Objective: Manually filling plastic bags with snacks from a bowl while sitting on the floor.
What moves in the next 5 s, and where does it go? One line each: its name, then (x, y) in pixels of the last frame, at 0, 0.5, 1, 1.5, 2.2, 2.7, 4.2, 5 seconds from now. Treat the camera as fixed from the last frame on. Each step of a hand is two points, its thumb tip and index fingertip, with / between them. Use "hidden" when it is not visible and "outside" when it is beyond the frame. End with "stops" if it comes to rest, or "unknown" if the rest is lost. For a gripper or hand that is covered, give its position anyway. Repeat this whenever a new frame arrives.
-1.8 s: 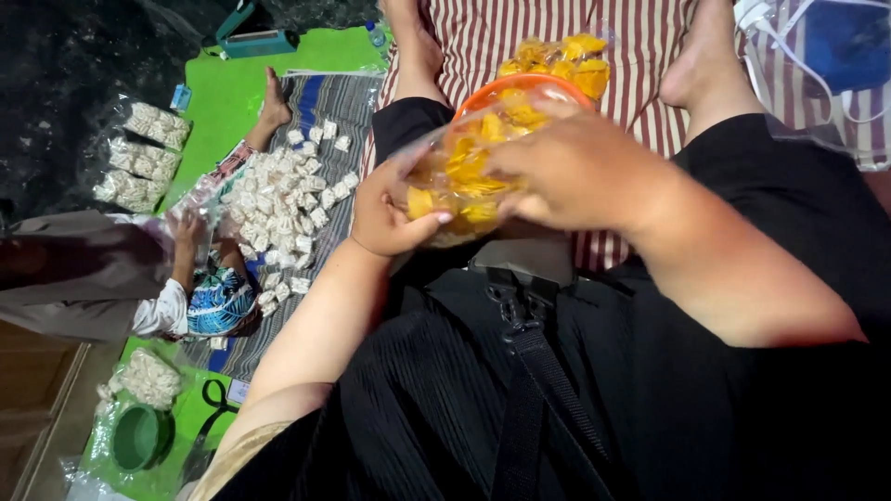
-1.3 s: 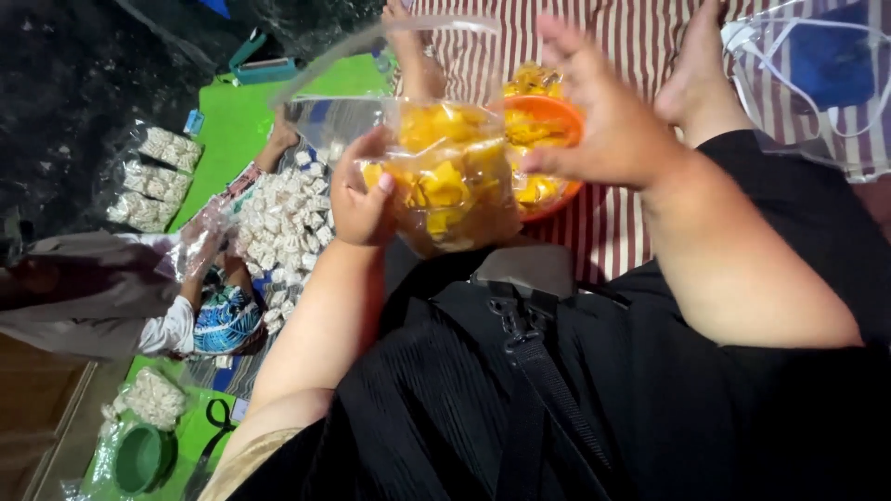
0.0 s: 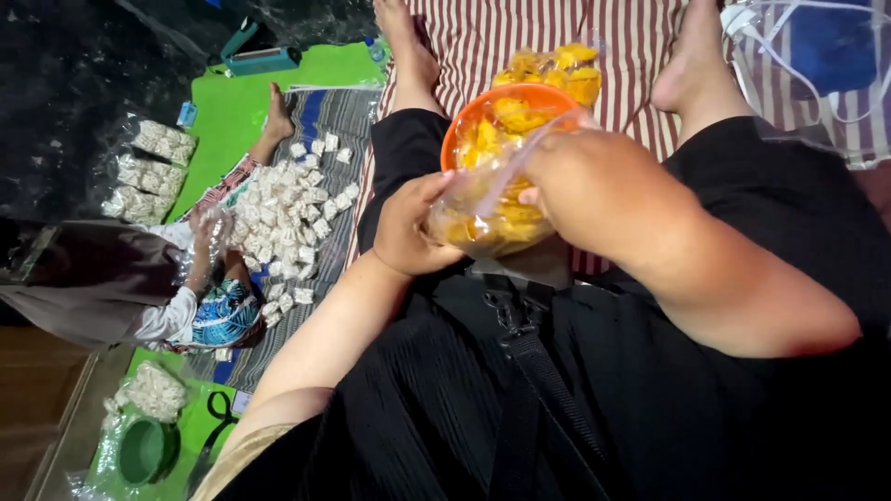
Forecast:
large clear plastic bag of yellow snacks: (490, 206) (487, 205) (484, 210) (486, 193) (472, 182) (414, 167) (492, 191) (470, 205)
small yellow snack packet: hidden hidden hidden hidden hidden (540, 111) (508, 143) (478, 174)
left hand: (471, 239)/(449, 175) (479, 238)/(453, 168) (477, 244)/(456, 177) (473, 241)/(450, 171) (453, 226)/(421, 157) (404, 209)/(359, 142) (463, 241)/(444, 170) (473, 256)/(452, 181)
right hand: (541, 190)/(537, 169) (514, 194)/(508, 186) (522, 186)/(493, 173) (507, 219)/(479, 189) (551, 207)/(536, 138) (560, 123)/(562, 94) (549, 155)/(531, 119) (483, 195)/(490, 166)

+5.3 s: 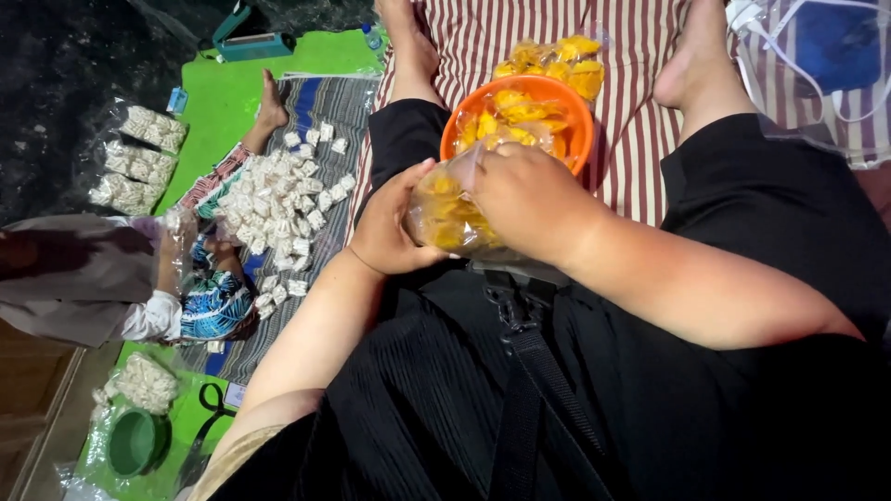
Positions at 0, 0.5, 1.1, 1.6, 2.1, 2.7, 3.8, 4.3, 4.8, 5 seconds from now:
large clear plastic bag of yellow snacks: (454, 209) (449, 205) (474, 198) (462, 214) (458, 213) (428, 165) hidden hidden outside outside
left hand: (456, 256)/(434, 166) (456, 258)/(428, 168) (435, 249)/(405, 160) (444, 258)/(419, 177) (452, 257)/(427, 180) (406, 203)/(360, 120) (377, 189)/(345, 178) (356, 201)/(327, 200) (321, 207)/(292, 202) (347, 179)/(309, 155)
right hand: (465, 186)/(474, 180) (462, 196)/(472, 185) (532, 114)/(536, 102) (489, 198)/(487, 178) (474, 186)/(481, 195) (493, 181)/(506, 31) unknown

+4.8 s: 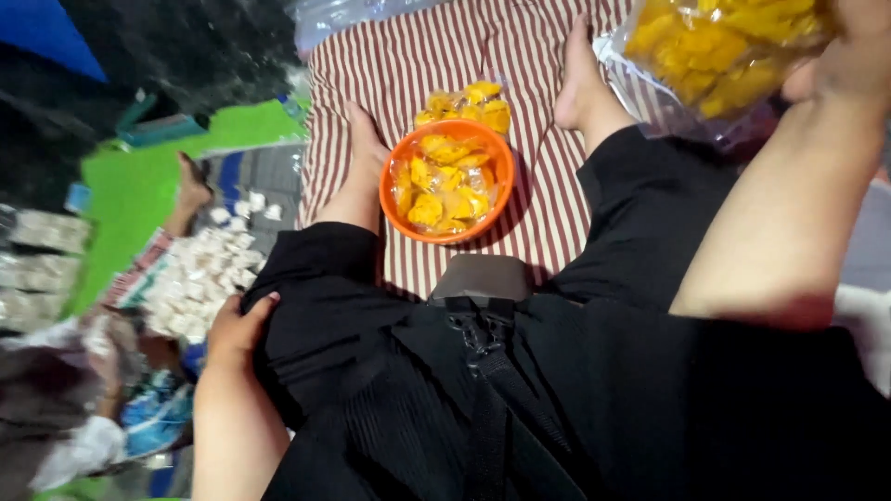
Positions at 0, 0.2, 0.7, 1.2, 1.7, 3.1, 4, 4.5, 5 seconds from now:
large clear plastic bag of yellow snacks: (724, 49) (694, 34) (391, 179) (339, 181) (349, 162) (375, 201) (400, 202) (385, 200) (390, 210)
orange plastic bowl: (447, 181) (447, 181) (447, 181) (447, 181) (485, 238) (492, 224) stops
left hand: (270, 298)/(241, 297) (293, 268)/(255, 250) (399, 274)/(350, 170) (370, 245)/(317, 209) (368, 223)/(327, 191) (405, 250)/(367, 183) (399, 233)/(368, 195) (394, 236)/(334, 180) (354, 202)/(347, 173)
right hand: outside outside (435, 219)/(427, 134) (494, 205)/(494, 190) (551, 184)/(548, 165) (391, 218)/(374, 220) (414, 212)/(398, 188) (522, 105)/(535, 29) (395, 203)/(373, 157)

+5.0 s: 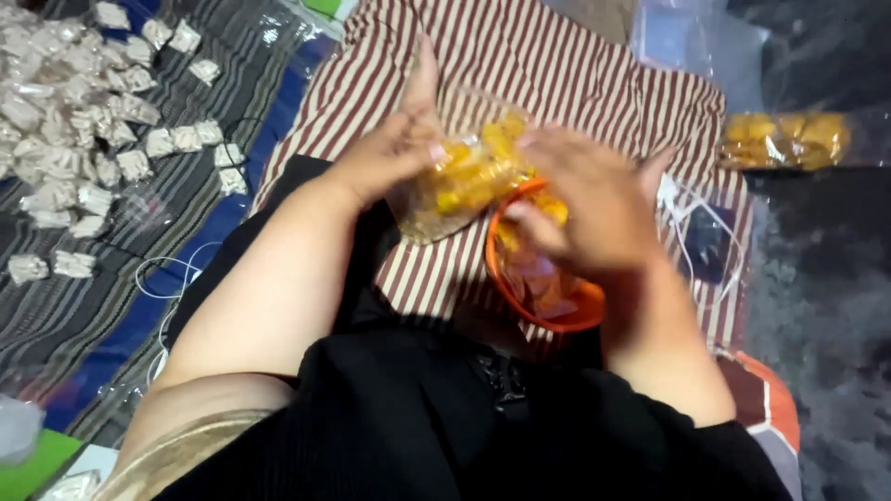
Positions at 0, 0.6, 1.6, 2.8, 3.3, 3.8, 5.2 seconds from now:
large clear plastic bag of yellow snacks: (457, 178) (445, 178) (465, 174) (453, 179) (438, 186) (446, 182) (431, 184)
small yellow snack packet: hidden hidden (568, 199) (519, 137) (444, 155) hidden hidden
left hand: (440, 151)/(428, 100) (432, 225)/(438, 161) (442, 208)/(439, 153) (426, 217)/(433, 157) (421, 217)/(440, 141) (430, 220)/(437, 158) (425, 204)/(440, 117)
right hand: (508, 205)/(517, 145) (470, 217)/(464, 196) (545, 199)/(554, 160) (571, 149)/(554, 119) (454, 137)/(446, 126) (496, 166)/(481, 155) (474, 215)/(451, 204)

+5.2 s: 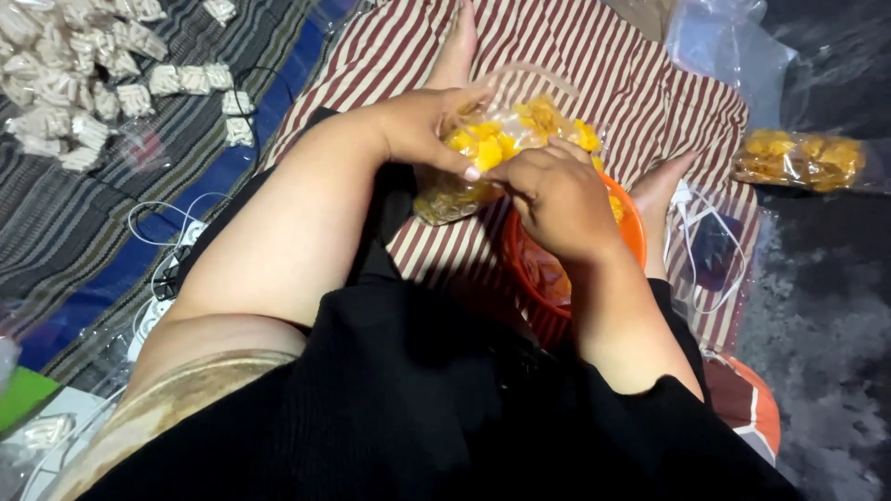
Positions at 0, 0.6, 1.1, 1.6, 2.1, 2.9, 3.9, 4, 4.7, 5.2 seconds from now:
large clear plastic bag of yellow snacks: (471, 160) (466, 164) (479, 167) (498, 176) (493, 173) (467, 181) (487, 169) (490, 168) (480, 175) (485, 176)
small yellow snack packet: hidden (622, 216) (618, 216) (626, 226) (527, 132) (495, 144) (538, 119) (536, 123) (521, 131) (527, 131)
left hand: (461, 180)/(484, 94) (466, 106)/(482, 79) (454, 115)/(470, 76) (468, 161)/(503, 108) (467, 172)/(502, 103) (471, 145)/(500, 108) (487, 129)/(518, 97) (488, 127)/(517, 101) (487, 127)/(518, 91) (491, 126)/(514, 92)
right hand: (514, 195)/(493, 182) (498, 195)/(491, 168) (622, 234)/(634, 211) (652, 241)/(651, 218) (559, 149)/(567, 147) (513, 164)/(507, 129) (568, 131)/(577, 131) (562, 128)/(570, 135) (542, 150)/(541, 147) (561, 143)/(565, 143)

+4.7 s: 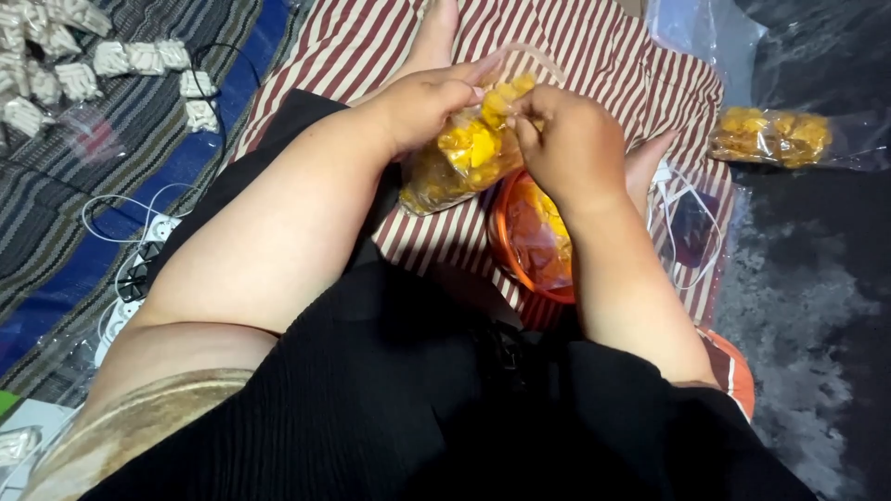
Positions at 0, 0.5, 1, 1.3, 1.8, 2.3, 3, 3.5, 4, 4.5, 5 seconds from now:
large clear plastic bag of yellow snacks: (464, 150) (469, 151) (467, 147) (462, 149) (459, 148) (490, 161) (519, 154) (510, 151) (523, 164) (501, 169) (722, 93)
left hand: (470, 98)/(501, 59) (475, 97)/(497, 60) (474, 100)/(504, 55) (476, 101)/(505, 59) (464, 102)/(493, 58) (447, 129)/(513, 94) (480, 181)/(499, 87) (498, 172)/(505, 68) (490, 128)/(495, 104) (480, 130)/(499, 88) (412, 133)/(388, 87)
right hand: (528, 122)/(527, 118) (548, 114)/(552, 115) (518, 123)/(523, 115) (492, 149)/(485, 129) (485, 146)/(469, 128) (525, 196)/(573, 90) (564, 161)/(573, 103) (558, 126)/(596, 101) (544, 185)/(597, 103) (500, 208)/(535, 134) (785, 144)/(825, 122)

